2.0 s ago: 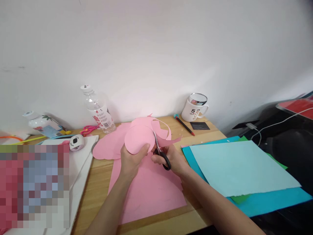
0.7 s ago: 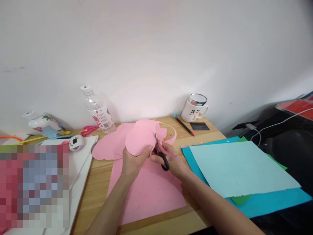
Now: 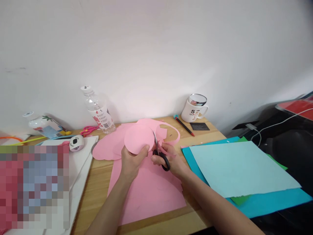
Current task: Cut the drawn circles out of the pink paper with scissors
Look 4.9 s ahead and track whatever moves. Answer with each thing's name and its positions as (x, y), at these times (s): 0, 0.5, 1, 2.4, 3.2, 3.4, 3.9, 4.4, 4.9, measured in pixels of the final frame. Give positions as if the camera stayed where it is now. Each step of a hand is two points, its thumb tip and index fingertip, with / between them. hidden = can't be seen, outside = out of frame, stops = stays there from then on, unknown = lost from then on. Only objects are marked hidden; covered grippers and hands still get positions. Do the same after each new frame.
left hand: (148, 145)/(143, 142) (150, 146)/(143, 138) (149, 146)/(143, 141) (151, 147)/(147, 141) (149, 147)/(146, 143) (149, 147)/(146, 147) (147, 143)/(144, 145) (151, 147)/(149, 146) (150, 147)/(147, 142)

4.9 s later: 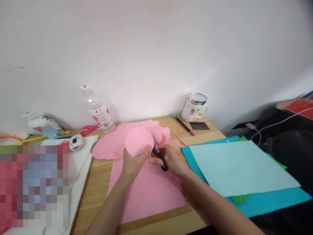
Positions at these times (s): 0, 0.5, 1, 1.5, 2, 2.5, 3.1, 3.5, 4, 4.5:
left hand: (150, 146)/(146, 142) (149, 146)/(146, 142) (148, 146)/(145, 149) (146, 143)/(144, 150) (149, 146)/(146, 141) (150, 146)/(147, 141) (147, 146)/(145, 151) (150, 146)/(148, 146) stops

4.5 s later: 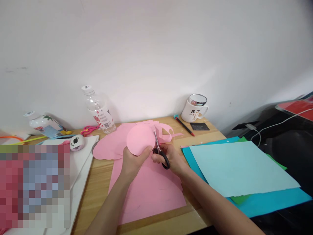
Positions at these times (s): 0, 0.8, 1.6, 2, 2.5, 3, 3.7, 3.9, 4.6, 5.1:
black-handled scissors: (160, 151) (160, 151) (160, 152) (160, 151) (161, 152) (160, 151) (169, 143) (166, 145) (159, 150) (160, 150)
left hand: (150, 147)/(147, 144) (149, 146)/(146, 145) (149, 146)/(145, 144) (148, 146)/(145, 144) (146, 144)/(144, 150) (146, 143)/(144, 149) (145, 142)/(144, 145) (145, 142)/(146, 152) (147, 145)/(144, 145) (147, 145)/(143, 144)
right hand: (150, 158)/(157, 158) (150, 161)/(159, 156) (151, 160)/(157, 157) (151, 158)/(153, 155) (151, 159)/(153, 156) (150, 159)/(155, 158) (159, 145)/(158, 142) (155, 147)/(156, 143) (151, 162)/(158, 157) (151, 161)/(155, 157)

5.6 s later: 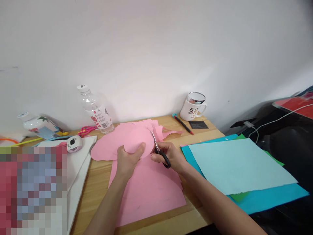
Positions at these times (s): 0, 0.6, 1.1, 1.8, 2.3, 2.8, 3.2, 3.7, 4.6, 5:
black-handled scissors: (158, 149) (158, 149) (159, 150) (159, 150) (178, 135) (165, 146) (174, 138) (167, 147) (180, 134) (160, 150)
pink paper piece with scalloped edges: hidden hidden hidden hidden (150, 142) (147, 146) (140, 140) (135, 143) (154, 141) (136, 128)
left hand: (145, 144)/(141, 145) (143, 143)/(139, 151) (144, 144)/(138, 153) (144, 145)/(139, 150) (121, 133)/(125, 135) (160, 155)/(151, 133) (139, 140)/(136, 132) (127, 144)/(123, 136) (155, 151)/(150, 149) (134, 138)/(130, 143)
right hand: (150, 159)/(155, 158) (150, 157)/(154, 158) (151, 162)/(153, 155) (151, 157)/(154, 158) (169, 134)/(172, 134) (153, 150)/(156, 143) (165, 135)/(165, 129) (156, 151)/(160, 139) (171, 131)/(176, 131) (153, 157)/(154, 151)

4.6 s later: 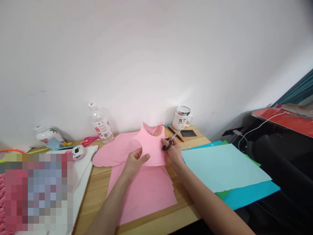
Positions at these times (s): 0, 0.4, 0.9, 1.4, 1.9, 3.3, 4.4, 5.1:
black-handled scissors: (171, 141) (154, 154) (154, 153) (154, 153) (155, 152) (157, 151) stops
pink paper piece with scalloped edges: (149, 147) (134, 136) (137, 142) stops
left hand: (150, 154)/(146, 153) (132, 143)/(129, 148) (145, 149)/(142, 152) (147, 150)/(141, 157) (149, 152)/(145, 154) (151, 152)/(146, 158) (149, 154)/(145, 157) (150, 153)/(143, 160)
right hand: (163, 138)/(168, 139) (148, 160)/(150, 155) (147, 159)/(147, 155) (146, 157)/(150, 158) (148, 156)/(151, 155) (149, 154)/(152, 154) stops

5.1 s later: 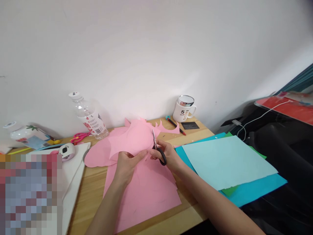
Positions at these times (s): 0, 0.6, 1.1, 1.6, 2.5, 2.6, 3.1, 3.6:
black-handled scissors: (158, 148) (157, 148) (157, 148) (151, 154) (153, 153) (155, 152) (157, 147) (157, 147)
pink paper piece with scalloped edges: (134, 139) (134, 137) (137, 134) (132, 140) (130, 139) (134, 138) (145, 136) (145, 136)
left hand: (149, 152)/(141, 160) (146, 150)/(134, 156) (133, 144)/(135, 141) (138, 145)/(138, 152) (143, 148)/(143, 149) (144, 149)/(141, 148) unknown
right hand: (149, 153)/(154, 151) (149, 152)/(152, 151) (149, 151)/(153, 152) (142, 159)/(147, 159) (144, 157)/(148, 153) (145, 154)/(150, 153) (149, 148)/(152, 151) (148, 148)/(152, 150)

